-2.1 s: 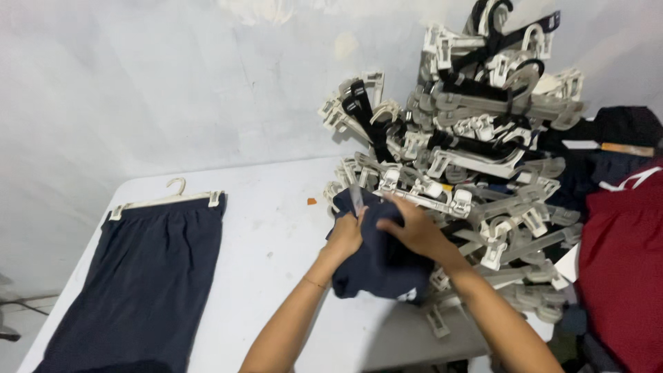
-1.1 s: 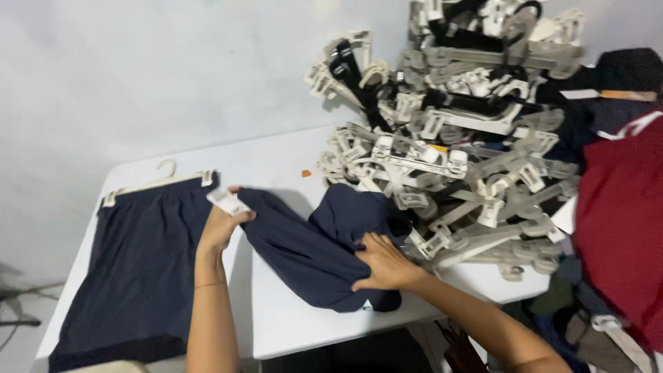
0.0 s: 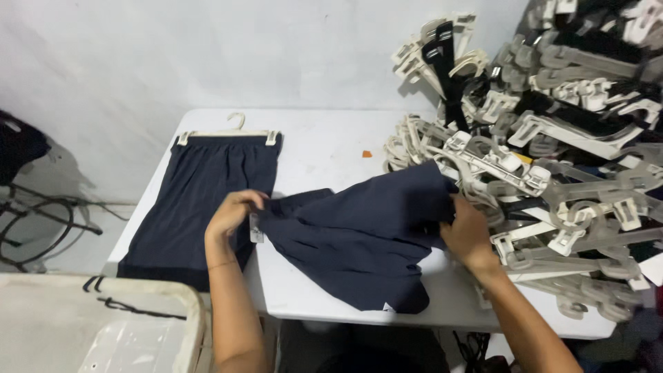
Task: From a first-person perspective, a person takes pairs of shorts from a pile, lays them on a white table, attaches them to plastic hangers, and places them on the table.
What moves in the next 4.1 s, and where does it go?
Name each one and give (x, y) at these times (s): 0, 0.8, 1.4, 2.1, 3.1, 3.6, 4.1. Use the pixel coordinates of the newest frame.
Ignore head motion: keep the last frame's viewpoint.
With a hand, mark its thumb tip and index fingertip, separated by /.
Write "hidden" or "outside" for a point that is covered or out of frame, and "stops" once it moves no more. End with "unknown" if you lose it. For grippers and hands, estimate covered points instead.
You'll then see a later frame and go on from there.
navy shorts with red pocket lining: (357, 236) (355, 246) (360, 250) (367, 252) (368, 237) (369, 230) (356, 222)
white plastic clip hanger: hidden (413, 211) (481, 111) (462, 138) stops
left hand: (252, 217)/(265, 210) (299, 223)/(278, 207) (297, 224)/(296, 208) (330, 219)/(335, 204) (293, 203)/(288, 193) (314, 221)/(313, 196) (342, 292)/(342, 270)
right hand: (446, 226)/(449, 203) (416, 225)/(426, 213) (474, 129)/(476, 115) (376, 207)/(382, 205) (391, 196)/(383, 176) (359, 203)/(381, 172) (384, 213)/(378, 208)

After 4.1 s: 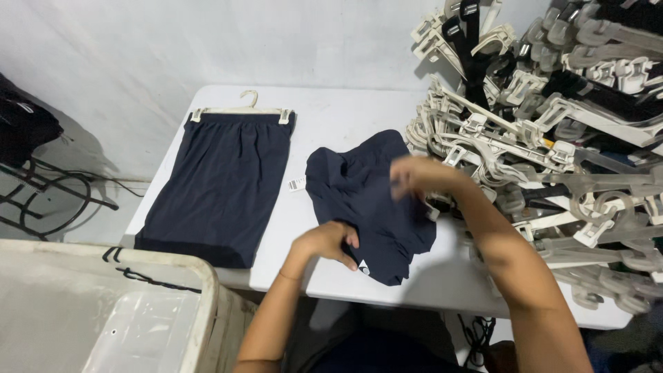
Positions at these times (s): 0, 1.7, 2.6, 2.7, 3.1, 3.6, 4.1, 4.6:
navy shorts with red pocket lining: (371, 205) (363, 183) (358, 234) (358, 248) (360, 245) (361, 231) (355, 215) (360, 226)
left hand: (355, 275)/(355, 252) (318, 215)/(308, 197) (322, 197)/(317, 184) (324, 203)/(322, 185) (329, 182)/(340, 166) (334, 173)/(332, 167) (273, 134)/(285, 125) (288, 153)/(297, 132)
right hand: (400, 197)/(395, 191) (426, 180)/(426, 171) (386, 263)/(372, 258) (385, 234)/(381, 227) (370, 194)/(367, 168) (398, 163)/(404, 158) (438, 168)/(440, 159) (417, 172)/(412, 130)

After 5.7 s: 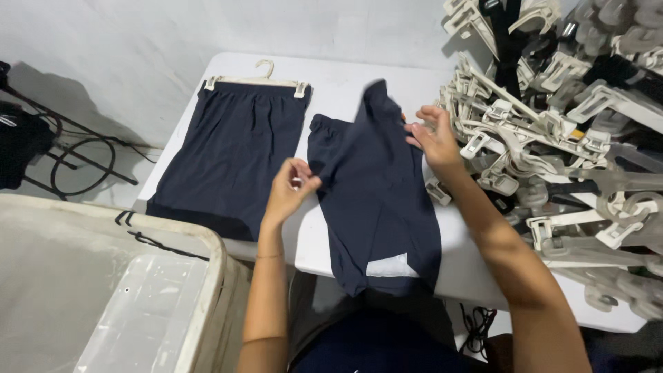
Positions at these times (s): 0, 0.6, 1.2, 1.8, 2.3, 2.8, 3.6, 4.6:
navy shorts with red pocket lining: (378, 192) (368, 193) (366, 201) (367, 204) (366, 203) (364, 203) (365, 215) (368, 203)
left hand: (323, 191)/(311, 178) (345, 252)/(350, 243) (313, 269)/(317, 245) (298, 188)/(289, 182) (334, 123)/(325, 123) (285, 200)/(297, 197) (326, 138)/(318, 132) (322, 128)/(312, 121)
right hand: (410, 140)/(419, 130) (417, 243)/(416, 234) (426, 275)/(419, 272) (419, 221)/(421, 217) (391, 130)/(396, 125) (431, 222)/(431, 218) (398, 147)/(394, 139) (409, 137)/(416, 126)

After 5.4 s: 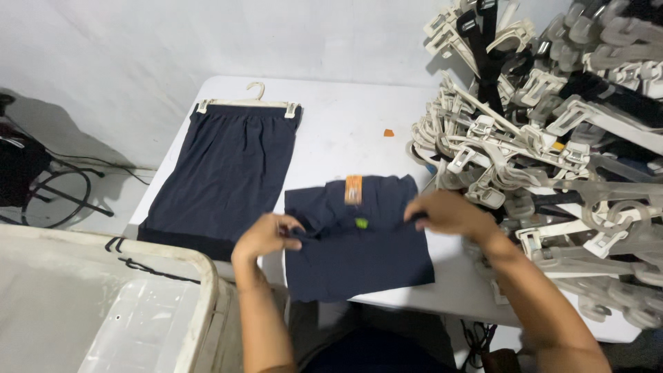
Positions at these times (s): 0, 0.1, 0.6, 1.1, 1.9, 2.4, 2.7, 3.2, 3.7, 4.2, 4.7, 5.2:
white plastic clip hanger: (497, 121) (497, 121) (497, 121) (521, 123) (556, 104) (381, 195) (378, 196) (375, 200) (368, 205) (360, 204) (362, 204) (357, 196)
left hand: (303, 247)/(305, 230) (303, 243)/(304, 222) (313, 216)/(303, 198) (323, 215)/(316, 200) (314, 219)/(306, 202) (307, 220)/(300, 211) (302, 225)/(295, 214) (298, 225)/(294, 216) (291, 220)/(292, 215) (288, 216)/(281, 213) (429, 216)/(426, 205) (435, 201)/(432, 191)
right hand: (416, 226)/(408, 220) (414, 235)/(407, 227) (429, 200)/(432, 187) (535, 147)/(547, 139) (651, 114)/outside (307, 202)/(309, 193) (298, 195)/(303, 195) (300, 202)/(302, 202) (291, 210)/(294, 209) (310, 211)/(308, 194) (411, 265)/(412, 247) (409, 253)/(408, 242)

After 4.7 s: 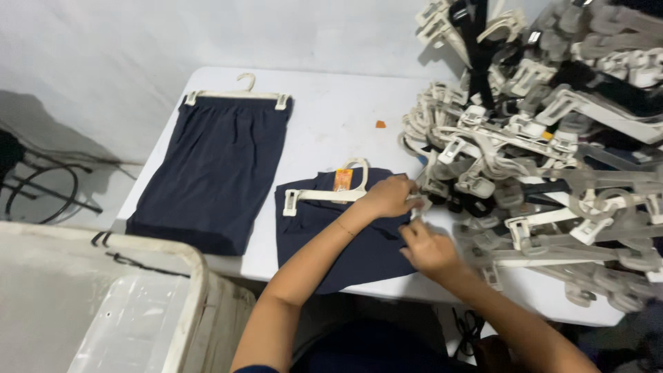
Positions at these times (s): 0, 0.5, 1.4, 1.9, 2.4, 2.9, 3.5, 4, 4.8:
navy shorts with red pocket lining: (352, 238) (356, 238) (357, 238) (355, 237) (352, 204) (351, 166) (359, 149) (276, 140) (232, 161)
white plastic clip hanger: (354, 195) (346, 186) (344, 187) (343, 189) (362, 135) (379, 63) (394, 46) (293, 45) (240, 87)
left hand: (421, 204)/(418, 195) (427, 189)/(423, 180) (421, 182)/(421, 177) (419, 193)/(418, 187) (403, 258)/(391, 241) (316, 246)/(303, 208) (273, 238)/(276, 231) (206, 218)/(169, 221) (202, 202)/(154, 204)
right hand: (404, 254)/(405, 236) (402, 242)/(400, 231) (417, 214)/(422, 218) (418, 200)/(423, 201) (409, 159)/(427, 168) (448, 106)/(452, 95) (440, 95)/(447, 87) (329, 64)/(332, 65) (264, 99)/(279, 87)

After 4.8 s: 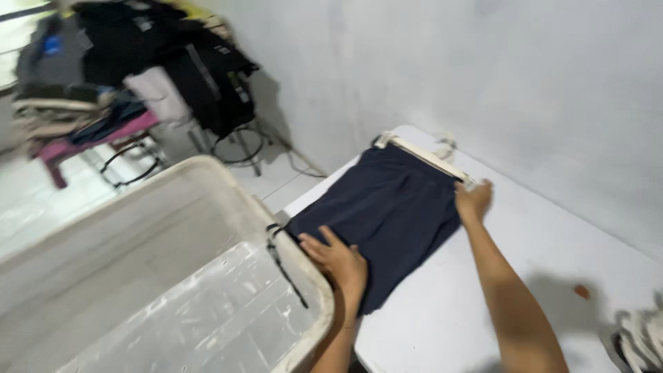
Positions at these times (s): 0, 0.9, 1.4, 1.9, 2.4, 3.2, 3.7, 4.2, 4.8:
left hand: (356, 256)/(324, 236) (392, 280)/(359, 251) (376, 311)/(378, 282) (504, 361)/(480, 301) outside unknown
right hand: (457, 190)/(479, 188) (422, 200)/(440, 184) (439, 224)/(452, 213) (531, 265)/(567, 217) outside unknown

